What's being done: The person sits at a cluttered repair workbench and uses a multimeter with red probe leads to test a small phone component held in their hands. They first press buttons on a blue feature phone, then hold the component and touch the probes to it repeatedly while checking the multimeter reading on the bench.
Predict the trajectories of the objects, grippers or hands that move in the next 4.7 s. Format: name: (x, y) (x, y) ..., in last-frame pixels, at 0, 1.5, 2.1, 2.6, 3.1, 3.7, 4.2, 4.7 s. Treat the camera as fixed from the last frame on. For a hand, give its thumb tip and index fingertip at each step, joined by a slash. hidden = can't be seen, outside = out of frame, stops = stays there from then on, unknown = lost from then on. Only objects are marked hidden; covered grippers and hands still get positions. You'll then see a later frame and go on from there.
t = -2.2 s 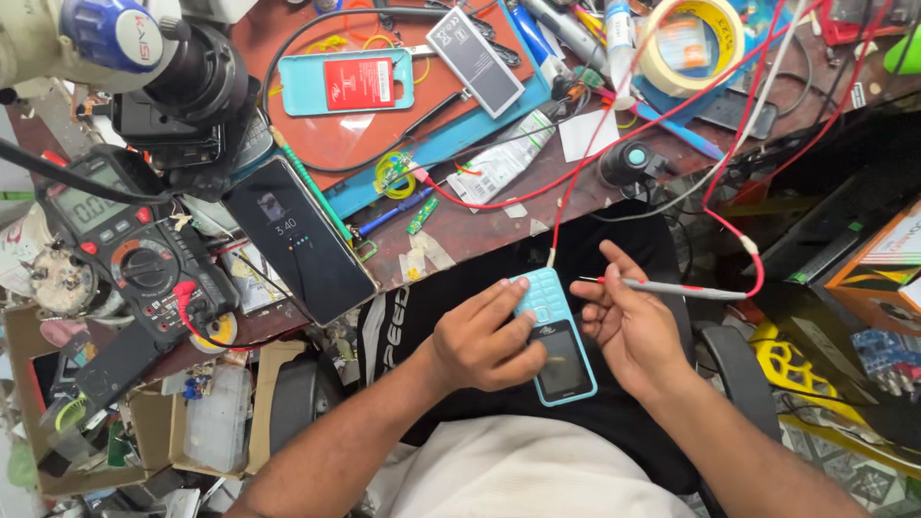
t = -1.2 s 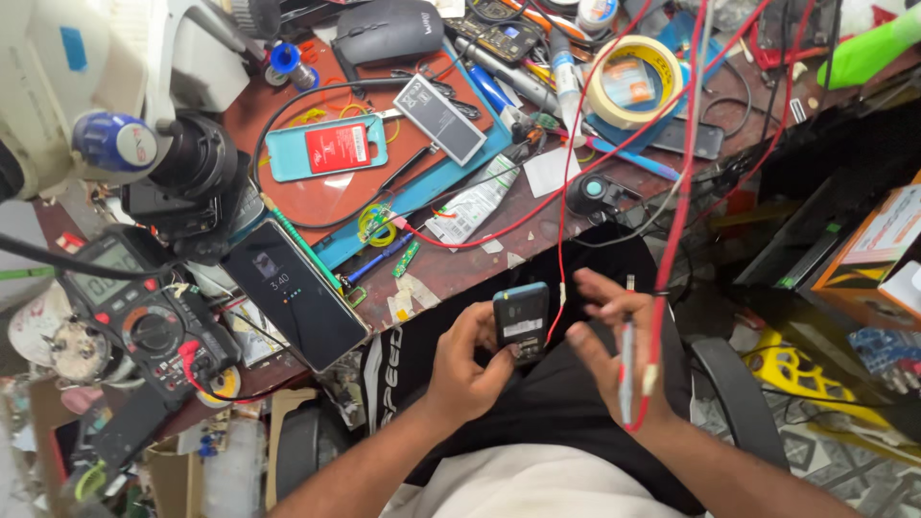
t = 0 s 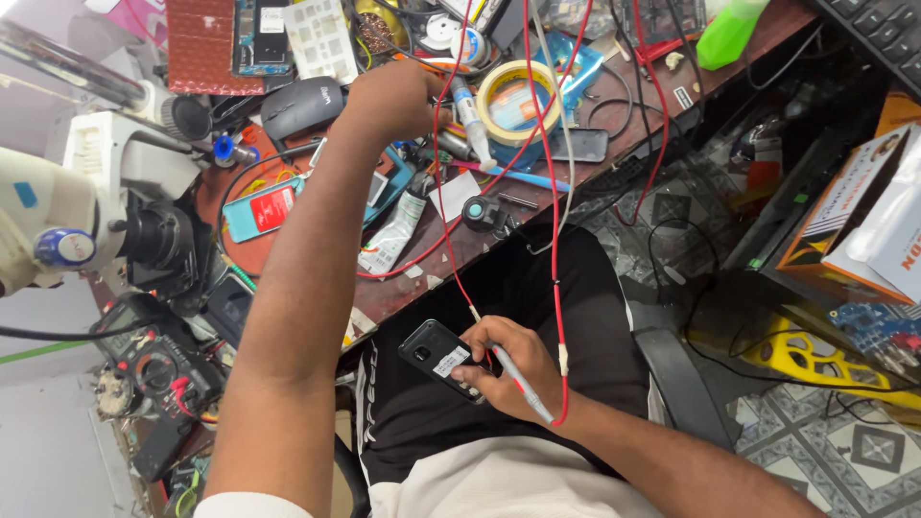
blue feature phone: (443, 360) (465, 342) (488, 315) hidden hidden hidden hidden hidden
grey test probe with red tip and cable: (521, 383) (544, 357) (569, 333) (387, 79) (423, 150) (465, 236) (445, 153) (460, 180)
thin red wire lead with taped joint: (473, 311) (490, 304) (499, 288) hidden hidden hidden hidden hidden
small phone battery with black label: hidden (334, 233) (377, 319) (363, 319) (348, 319) (369, 323) (379, 316) (380, 320)
left hand: (453, 125)/(451, 96) (344, 235)/(320, 236) (367, 307)/(376, 295) (407, 336)/(394, 328) (359, 317)/(345, 315) (381, 321)/(364, 320) (396, 317)/(377, 306) (388, 330)/(383, 299)
right hand: (455, 374)/(484, 357) (472, 355)/(500, 339) (493, 325)/(521, 311) (357, 41)/(353, 59) unknown

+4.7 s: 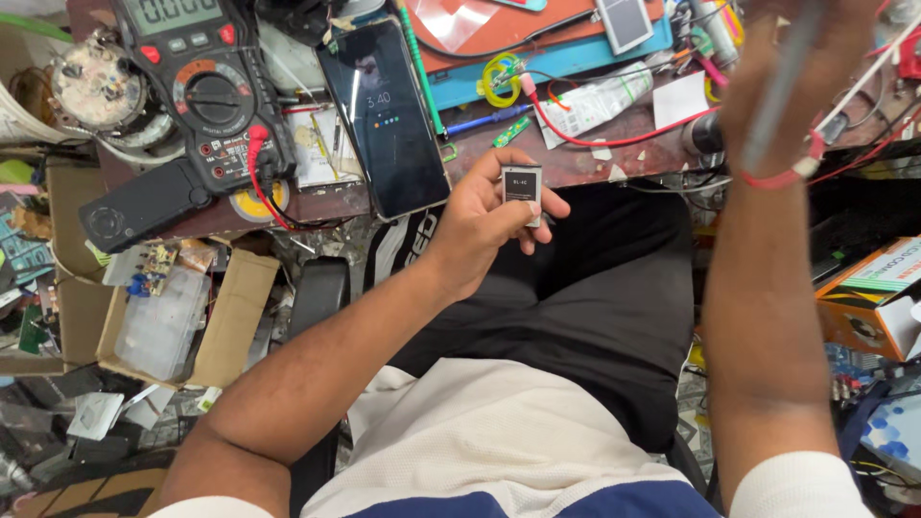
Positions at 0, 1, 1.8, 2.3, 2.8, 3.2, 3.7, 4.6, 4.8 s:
grey test probe with red tip and cable: (779, 86) (659, 313) (655, 319) (659, 325) (661, 325) (656, 340) (653, 337) (656, 324) (661, 323)
thin red wire lead with taped joint: hidden (613, 260) (605, 266) (603, 273) (606, 280) (606, 285) stops
small phone battery with black label: (521, 193) (552, 269) (549, 272) (536, 256) (542, 270) (547, 282) (546, 289) hidden hidden
left hand: (531, 209)/(533, 171) (564, 300)/(563, 246) (557, 282)/(553, 253) (555, 282)/(555, 257) (547, 294)/(549, 273) (560, 293)/(552, 269) (553, 293)/(551, 269) (554, 290)/(557, 268) (555, 288)/(559, 271)
right hand: (739, 10)/outside (583, 266)/(631, 284) (573, 270)/(627, 293) (574, 276)/(622, 296) (578, 286)/(623, 299) (578, 286)/(621, 307) (572, 287)/(618, 304) (572, 286)/(612, 282) (578, 286)/(623, 283)

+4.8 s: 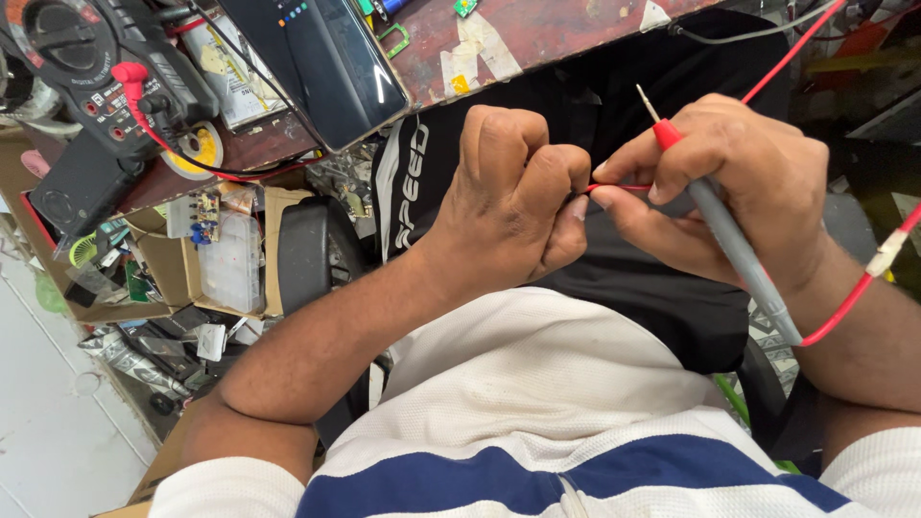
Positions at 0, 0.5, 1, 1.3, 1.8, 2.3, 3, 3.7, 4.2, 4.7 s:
grey test probe with red tip and cable: (727, 233) (758, 267) (746, 268) (736, 265) (684, 225) (687, 224) (697, 224) (695, 227) (771, 233) (701, 271)
thin red wire lead with taped joint: (642, 187) (631, 175) (631, 177) (632, 168) (642, 103) (651, 100) (659, 95) (626, 133) (614, 113) (643, 134)
small phone battery with black label: hidden hidden hidden hidden (532, 167) (535, 168) (535, 166) (536, 165) (503, 146) (537, 175)
left hand: (579, 193)/(577, 171) (573, 189)/(564, 174) (574, 192)/(570, 175) (567, 201)/(562, 173) (538, 174)/(537, 144) (537, 170)/(538, 145) (543, 171)/(545, 147) (543, 165)/(545, 139) (521, 161)/(513, 129) (553, 200)/(551, 164)
right hand: (604, 191)/(666, 181) (625, 216)/(646, 200) (601, 220)/(623, 209) (602, 213)/(619, 212) (575, 194)/(599, 190) (572, 193)/(593, 185) (579, 192)/(596, 184) (578, 196)/(593, 189) (676, 140)/(740, 136) (594, 239)/(658, 211)

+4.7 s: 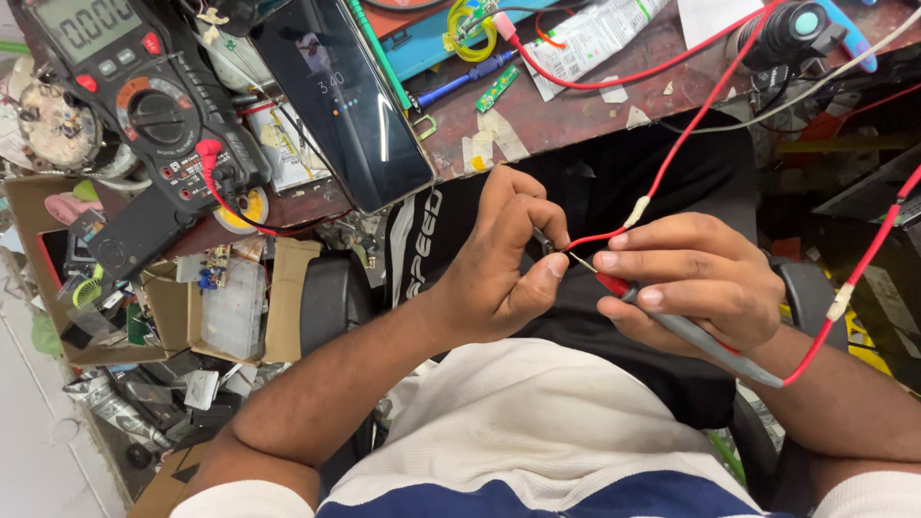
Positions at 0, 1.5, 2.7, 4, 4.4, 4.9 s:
grey test probe with red tip and cable: (691, 334) outside (669, 219) (660, 235) (651, 235) (667, 233)
thin red wire lead with taped joint: (636, 211) hidden outside hidden hidden hidden
small phone battery with black label: (547, 245) (550, 227) (547, 216) hidden hidden outside
left hand: (561, 266)/(559, 235) (551, 242)/(553, 227) (564, 227)/(566, 211) (569, 124)/(586, 101) outside outside
right hand: (597, 302)/(652, 282) outside (615, 191)/(606, 165) (605, 239)/(597, 225) (603, 245)/(597, 229) (613, 239)/(607, 225)

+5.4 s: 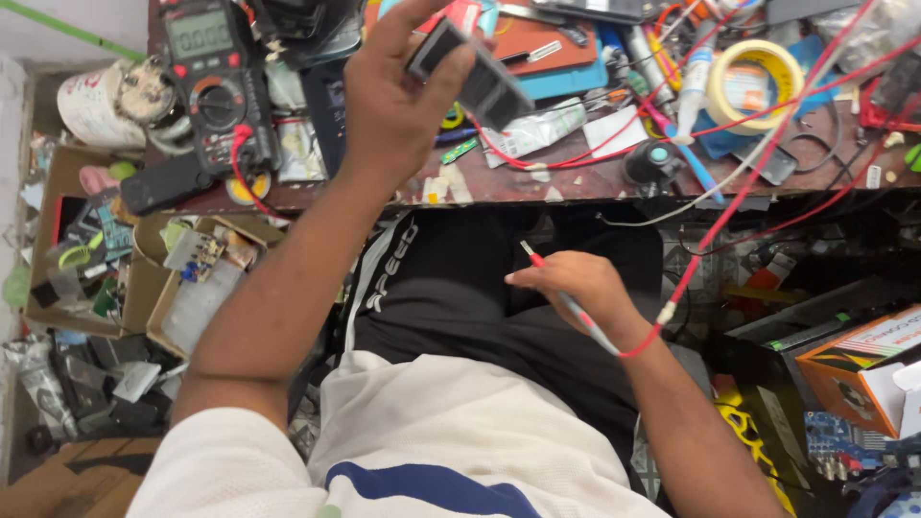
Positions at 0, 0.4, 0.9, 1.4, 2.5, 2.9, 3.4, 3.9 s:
grey test probe with red tip and cable: (578, 309) (551, 222) (568, 203) (544, 236) (536, 246) (528, 252) (525, 255) (522, 260)
thin red wire lead with taped joint: hidden (560, 170) (571, 152) (555, 210) (543, 219) (534, 227) (537, 224) (547, 223)
long grey phone battery with white border: (471, 75) (425, 233) (459, 152) (461, 172) (467, 194) (464, 193) (475, 195) (488, 195)
left hand: (468, 70)/(461, 22) (403, 210)/(421, 197) (469, 174)/(487, 131) (436, 177)/(475, 174) (444, 190)/(475, 203) (443, 191)/(461, 199) (455, 196)/(473, 204) (472, 201)/(496, 200)
right hand: (538, 288)/(518, 276) (517, 189)/(529, 186) (526, 151)/(540, 156) (496, 192)/(520, 199) (493, 196)/(517, 214) (485, 208)/(508, 225) (486, 211)/(505, 227) (491, 203)/(512, 236)

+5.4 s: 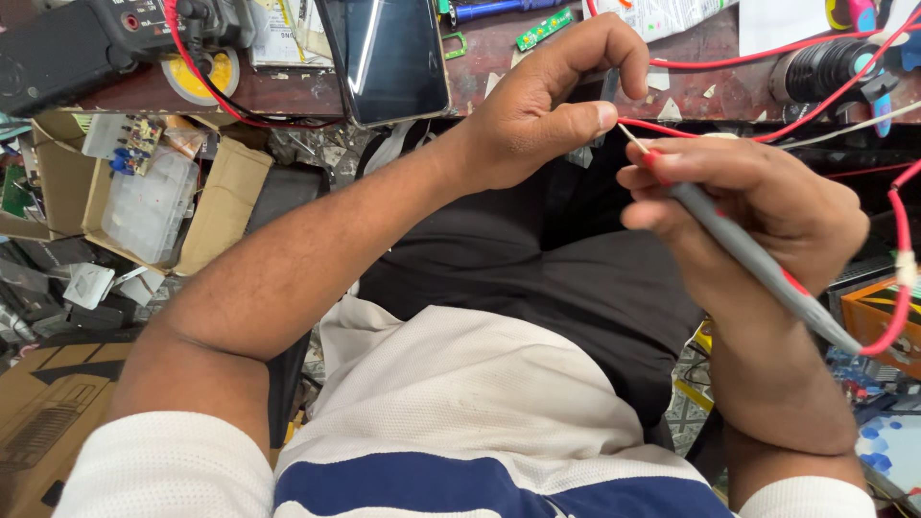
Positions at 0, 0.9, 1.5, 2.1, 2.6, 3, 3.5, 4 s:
grey test probe with red tip and cable: (748, 252) (774, 223) (760, 217) (699, 235) (701, 235) stops
thin red wire lead with taped joint: (673, 135) (699, 130) (698, 143) (685, 152) (690, 156) stops
long grey phone battery with white border: (607, 94) (612, 96) (615, 110) (572, 121) (577, 124) (574, 117) stops
left hand: (610, 121)/(624, 97) (607, 129)/(623, 105) (609, 142)/(619, 124) (569, 151)/(576, 137) (570, 154)/(578, 147) (573, 147)/(580, 139) stops
right hand: (635, 193)/(669, 173) (637, 173)/(698, 160) (636, 171)/(689, 181) (590, 187)/(629, 190) (592, 186)/(635, 190) (598, 183)/(638, 191) (596, 182)/(643, 192) (596, 183)/(646, 193)

